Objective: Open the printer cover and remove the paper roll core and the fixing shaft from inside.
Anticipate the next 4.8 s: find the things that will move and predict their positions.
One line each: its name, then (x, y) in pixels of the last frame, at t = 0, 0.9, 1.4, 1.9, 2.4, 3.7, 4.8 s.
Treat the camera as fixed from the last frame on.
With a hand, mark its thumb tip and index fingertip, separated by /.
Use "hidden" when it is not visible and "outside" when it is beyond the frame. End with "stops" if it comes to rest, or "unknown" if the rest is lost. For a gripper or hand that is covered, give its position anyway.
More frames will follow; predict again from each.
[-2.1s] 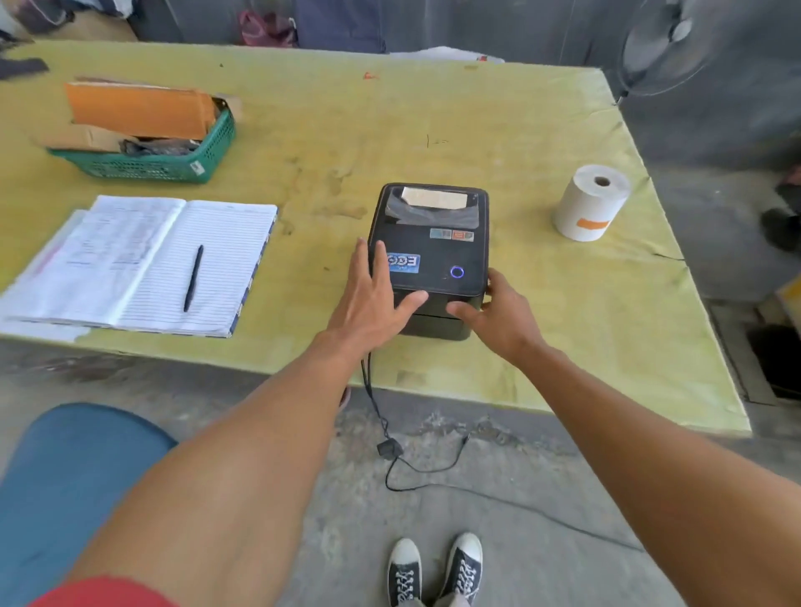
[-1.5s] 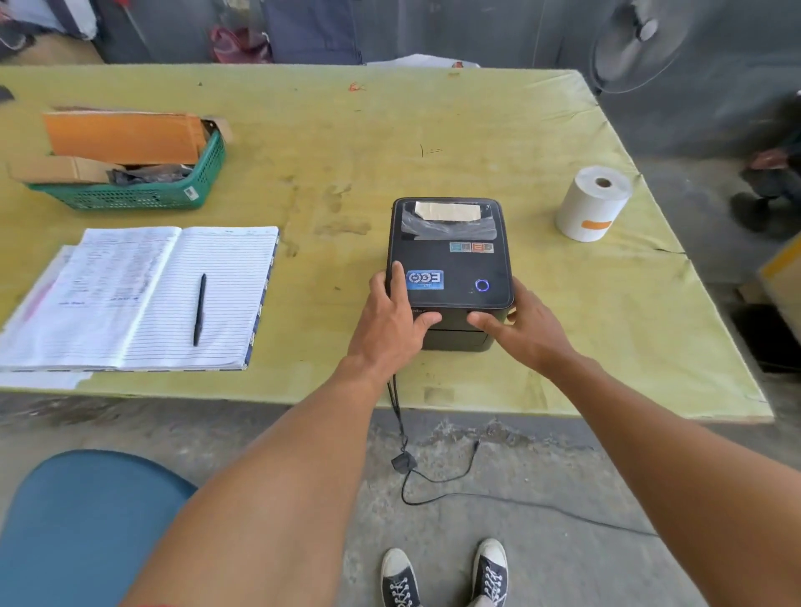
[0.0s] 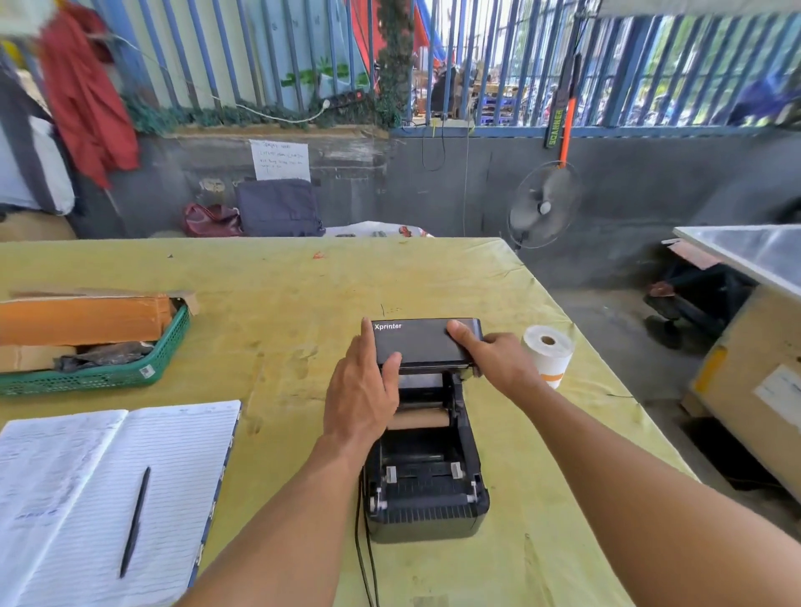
black printer cover: (424, 344) (416, 315) (419, 317) (417, 322) stops
brown cardboard roll core: (418, 419) (418, 419) (418, 419) (418, 419) (418, 419) (478, 409) (611, 495)
black fixing shaft: hidden hidden hidden hidden hidden (481, 408) (607, 496)
black plastic roll guide plate: hidden hidden hidden hidden hidden (526, 416) (667, 492)
black plastic roll guide plate: hidden hidden hidden hidden hidden (439, 407) (574, 496)
left hand: (394, 353)/(362, 317) (387, 288)/(364, 275) (386, 293)/(362, 277) (375, 311)/(348, 301) (402, 433)/(388, 382) (450, 404)/(441, 391) (586, 478)/(576, 484)
right hand: (451, 319)/(475, 366) (435, 274)/(453, 301) (450, 283)/(458, 313) (462, 313)/(469, 332) (454, 434)/(454, 395) (521, 419)/(518, 410) (660, 494)/(648, 494)

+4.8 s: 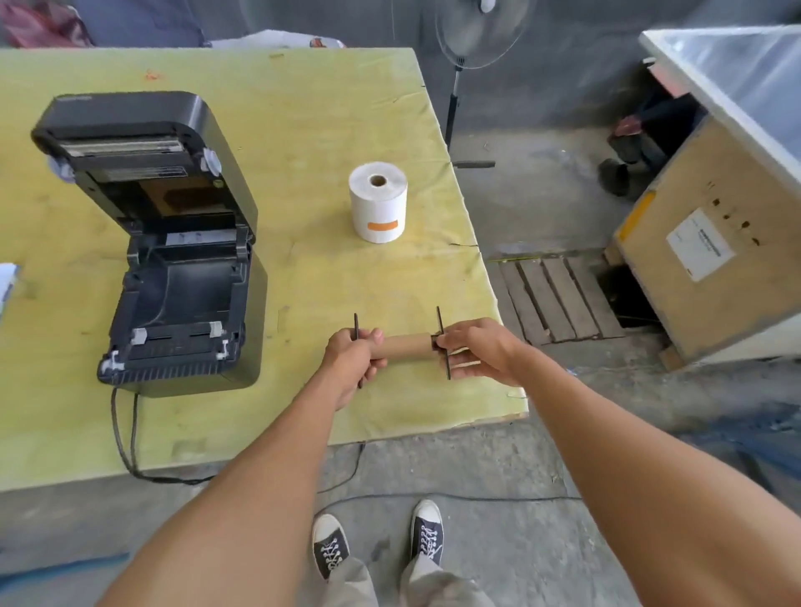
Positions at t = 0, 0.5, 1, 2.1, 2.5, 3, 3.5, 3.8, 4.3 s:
brown cardboard roll core: (400, 347) (384, 323) (379, 296) (340, 300) (349, 275) (393, 305) (366, 339) stops
black fixing shaft: (405, 347) (390, 322) (401, 291) (419, 337) stops
black plastic roll guide plate: (444, 343) (462, 320) (465, 336) stops
black plastic roll guide plate: (358, 349) (343, 328) (337, 303) (300, 308) (313, 283) (321, 315) (327, 351) stops
left hand: (378, 332)/(372, 338) (362, 308)/(356, 316) (357, 284)/(353, 290) (319, 287)/(316, 293) (333, 263)/(330, 270) (320, 306)/(320, 302) (328, 346)/(316, 341) (332, 351)/(316, 347) (322, 347)/(307, 349)
right hand: (440, 344)/(435, 345) (457, 331)/(472, 332) (428, 287)/(423, 292) (413, 283)/(427, 281) (355, 266)/(368, 278) (379, 279)/(392, 277) (350, 344)/(369, 307) (345, 349)/(363, 313) (344, 342)/(371, 309)

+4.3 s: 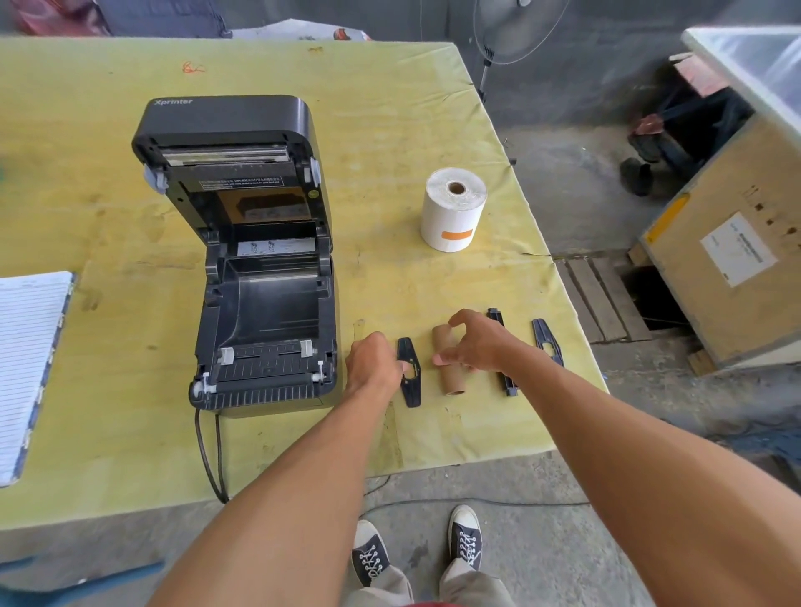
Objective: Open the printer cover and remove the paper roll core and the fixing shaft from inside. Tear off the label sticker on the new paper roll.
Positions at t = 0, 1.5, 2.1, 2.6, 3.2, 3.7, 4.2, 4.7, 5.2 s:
white paper roll: (453, 209) (459, 199) (452, 219) (446, 247) (471, 224) (475, 223) (467, 224) (467, 231) (468, 243)
orange label sticker: (457, 234) (464, 226) (458, 198) (451, 218) (479, 193) (483, 194) (476, 193) (478, 203) (478, 218)
left hand: (401, 364)/(388, 367) (474, 208)/(456, 195) (438, 182)/(436, 207) (426, 204)/(425, 233) (456, 178)/(448, 204) (461, 176)/(450, 203) (452, 180)/(443, 206) (453, 185)/(443, 211) (460, 197)/(448, 222)
right hand: (430, 360)/(449, 324) (469, 227)/(474, 208) (465, 187)/(466, 186) (472, 222)/(452, 220) (505, 191)/(504, 205) (507, 183)/(507, 193) (500, 185)/(499, 200) (500, 203)/(486, 213) (503, 216)/(499, 221)

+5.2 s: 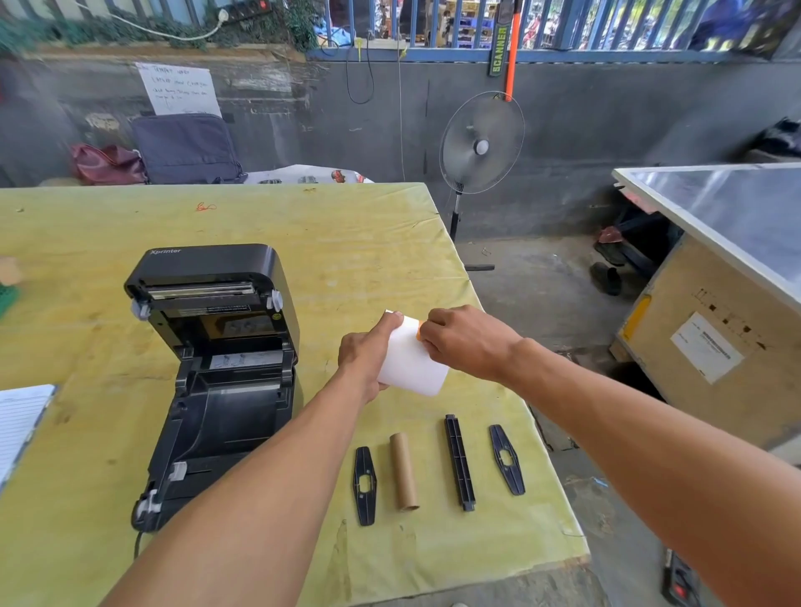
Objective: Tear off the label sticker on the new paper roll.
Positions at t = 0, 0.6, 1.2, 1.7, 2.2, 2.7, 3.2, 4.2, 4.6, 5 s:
white paper roll: (413, 355) (409, 359) (405, 364) (400, 358) (407, 361) (407, 365) (406, 360) (406, 342) (393, 342) (385, 335)
orange label sticker: (419, 334) (418, 334) (416, 341) (411, 334) (416, 336) (416, 338) (416, 340) (412, 345) (403, 348) (399, 344)
left hand: (401, 317)/(395, 337) (398, 318)/(391, 339) (398, 323)/(387, 344) (391, 320)/(381, 341) (399, 319)/(389, 341) (402, 323)/(388, 343) (400, 317)/(389, 338) (396, 317)/(398, 335) (379, 312)/(386, 338) (369, 304)/(376, 334)
right hand: (436, 334)/(435, 337) (429, 337)/(434, 345) (428, 347)/(433, 355) (424, 355)/(413, 343) (427, 338)/(417, 341) (444, 345)/(438, 346) (433, 338)/(434, 337) (420, 327)/(430, 316) (411, 331)/(404, 324) (414, 330)/(401, 332)

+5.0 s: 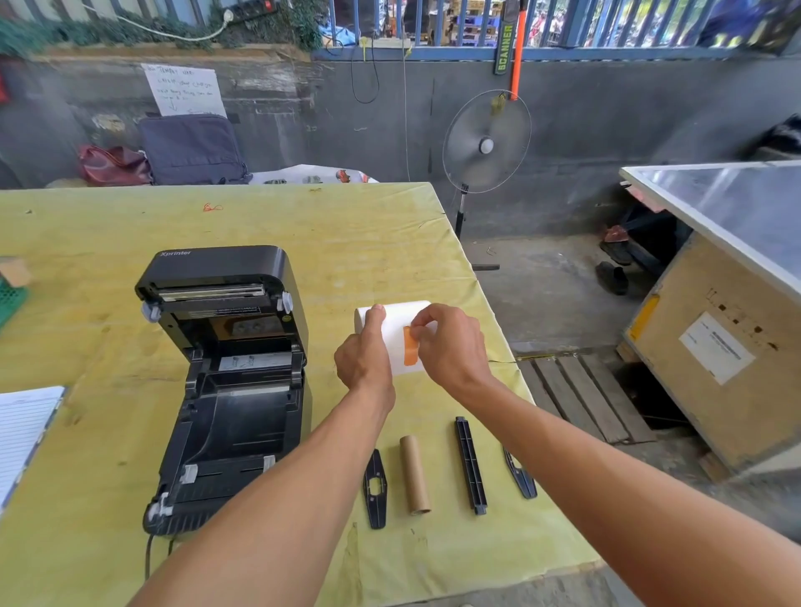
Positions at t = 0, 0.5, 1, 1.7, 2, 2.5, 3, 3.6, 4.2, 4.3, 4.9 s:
white paper roll: (397, 337) (391, 338) (378, 349) (402, 322) (402, 322) (409, 323) (407, 326) stops
orange label sticker: (411, 345) (405, 340) (396, 346) (406, 312) (406, 314) (417, 317) (414, 320) (406, 325) (400, 330) (402, 330) (412, 330)
left hand: (380, 305)/(387, 336) (381, 307)/(386, 327) (368, 329)/(374, 348) (391, 310)/(394, 320) (393, 309)/(392, 318) (402, 301)/(402, 317) (396, 296)/(395, 317) stops
right hand: (425, 332)/(412, 334) (415, 321)/(407, 323) (411, 329)/(398, 331) (419, 294)/(414, 309) (421, 303)/(417, 313) (418, 323)/(426, 318) (429, 306)/(419, 303) (428, 330)/(420, 324) (427, 331)/(419, 326) (427, 329)/(419, 326) (433, 322)/(423, 320)

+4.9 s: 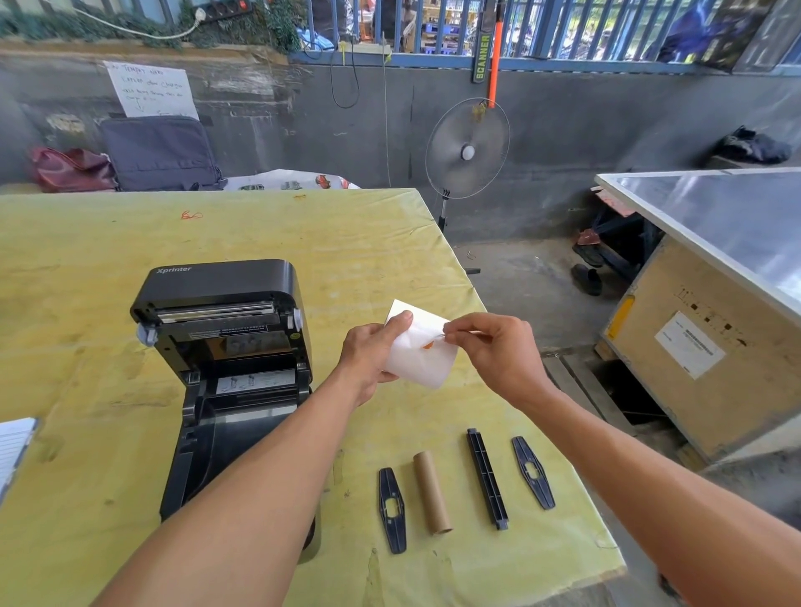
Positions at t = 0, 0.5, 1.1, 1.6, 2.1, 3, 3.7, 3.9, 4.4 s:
white paper roll: (421, 344) (413, 348) (409, 359) (411, 359) (407, 353) (407, 347) (417, 418) (420, 434) (440, 442)
orange label sticker: (431, 344) (451, 318) (476, 334) (474, 385) (476, 377) stops
left hand: (410, 314)/(407, 334) (401, 319)/(399, 338) (397, 332)/(394, 347) (400, 334)/(396, 350) (397, 329)/(392, 344) (395, 325)/(393, 339) (392, 371)/(402, 393) (403, 407)/(402, 411) (417, 405)/(418, 429)
right hand: (452, 335)/(444, 335) (468, 314)/(466, 316) (467, 345)/(472, 331) (476, 386)/(471, 383) (485, 385)/(475, 374) (474, 359)/(479, 356) (435, 413)/(436, 424) (441, 422)/(439, 434) (452, 408)/(452, 438)

